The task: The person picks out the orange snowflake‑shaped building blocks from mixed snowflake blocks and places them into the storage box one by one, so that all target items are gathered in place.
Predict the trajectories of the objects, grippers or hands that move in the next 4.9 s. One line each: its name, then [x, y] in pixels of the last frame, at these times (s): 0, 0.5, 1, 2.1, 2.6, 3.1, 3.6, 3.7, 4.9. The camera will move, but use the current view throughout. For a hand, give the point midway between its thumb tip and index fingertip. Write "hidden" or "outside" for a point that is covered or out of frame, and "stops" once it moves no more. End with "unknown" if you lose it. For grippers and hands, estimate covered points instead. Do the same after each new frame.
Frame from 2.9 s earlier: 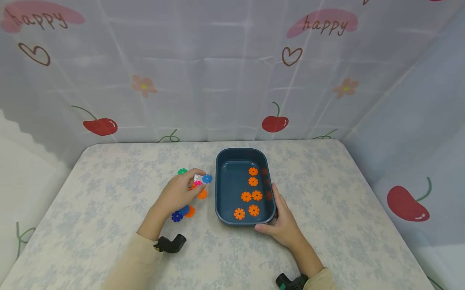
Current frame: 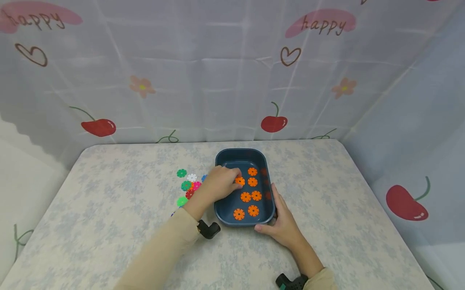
left hand: [243, 183] [248, 187] [249, 186] [194, 214] [195, 213] [199, 216] stops

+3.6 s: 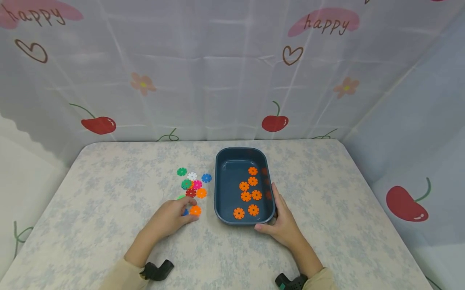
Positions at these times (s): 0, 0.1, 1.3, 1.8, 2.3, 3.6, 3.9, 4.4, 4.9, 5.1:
orange snowflake block: [195, 211] [195, 211] [196, 211] [196, 211] [198, 207] [236, 199] stops
left hand: [200, 213] [200, 213] [199, 213] [199, 214] [200, 209] [238, 203] [239, 194] [199, 184] [204, 194] [204, 194]

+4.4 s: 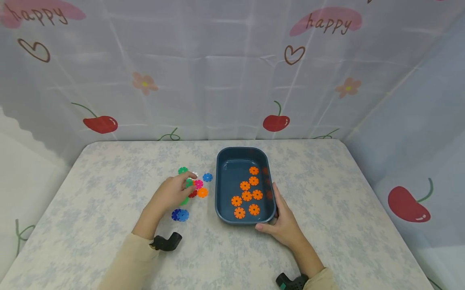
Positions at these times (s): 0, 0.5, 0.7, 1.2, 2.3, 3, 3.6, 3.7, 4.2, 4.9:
orange snowflake block: [203, 193] [203, 193] [203, 193] [203, 193] [237, 180] [236, 188] stops
left hand: [200, 183] [204, 194] [205, 194] [205, 194] [238, 182] [239, 189] [211, 175] [202, 178] [190, 184] [194, 184]

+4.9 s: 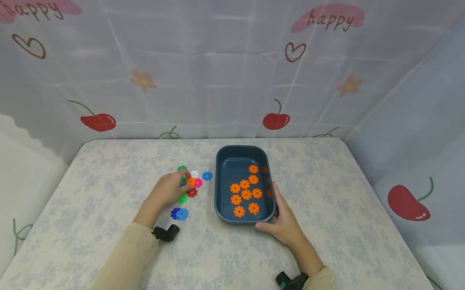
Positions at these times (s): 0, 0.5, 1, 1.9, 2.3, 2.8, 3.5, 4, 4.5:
orange snowflake block: [191, 182] [192, 182] [192, 181] [193, 181] [194, 182] [195, 180] [233, 160] [237, 166] [235, 173]
left hand: [194, 183] [194, 183] [194, 183] [197, 183] [197, 184] [198, 180] [236, 161] [242, 168] [240, 173]

